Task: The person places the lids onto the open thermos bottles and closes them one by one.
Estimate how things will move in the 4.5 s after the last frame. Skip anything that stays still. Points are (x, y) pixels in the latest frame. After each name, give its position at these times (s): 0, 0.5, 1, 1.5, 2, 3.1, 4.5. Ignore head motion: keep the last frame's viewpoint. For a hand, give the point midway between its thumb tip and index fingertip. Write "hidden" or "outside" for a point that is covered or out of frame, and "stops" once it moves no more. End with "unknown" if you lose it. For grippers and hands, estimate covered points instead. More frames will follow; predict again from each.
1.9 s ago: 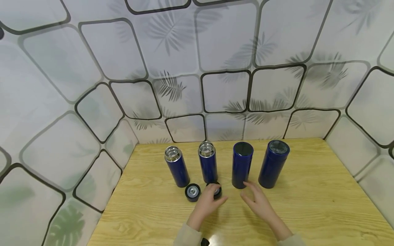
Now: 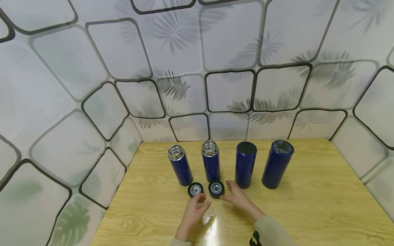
blue thermos lid: (216, 189) (216, 189) (216, 189) (216, 189) (222, 189) (234, 187) (234, 164)
blue thermos bottle: (211, 164) (211, 164) (211, 164) (211, 164) (211, 164) (211, 163) (214, 175)
left hand: (208, 198) (208, 198) (208, 199) (207, 199) (208, 193) (212, 158) (215, 170)
right hand: (223, 188) (220, 190) (217, 188) (216, 189) (222, 189) (235, 188) (231, 162)

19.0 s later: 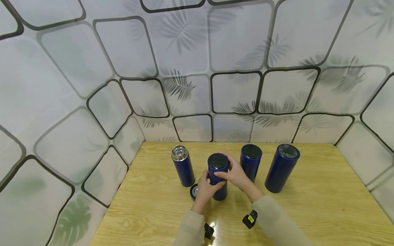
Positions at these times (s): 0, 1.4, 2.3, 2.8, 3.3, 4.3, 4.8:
blue thermos lid: (218, 164) (217, 164) (216, 153) stops
blue thermos bottle: (219, 184) (218, 184) (218, 172) stops
left hand: (220, 176) (219, 176) (218, 166) (218, 167) (214, 176) (195, 190) (184, 193)
right hand: (216, 162) (226, 171) (232, 184) (233, 185) (233, 186) (214, 187) (202, 188)

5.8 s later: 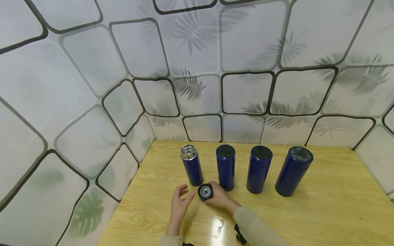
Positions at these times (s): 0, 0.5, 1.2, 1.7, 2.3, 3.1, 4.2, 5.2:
blue thermos lid: (206, 192) (211, 197) (224, 197) (227, 192) (224, 180) (211, 171) (199, 176) (198, 176)
blue thermos bottle: (192, 166) (192, 166) (192, 166) (194, 169) (200, 185) (202, 190) (203, 195) (203, 195)
left hand: (191, 188) (188, 175) (193, 163) (194, 166) (200, 182) (203, 187) stops
right hand: (206, 192) (211, 198) (222, 196) (225, 190) (223, 179) (208, 169) (195, 173) (200, 171)

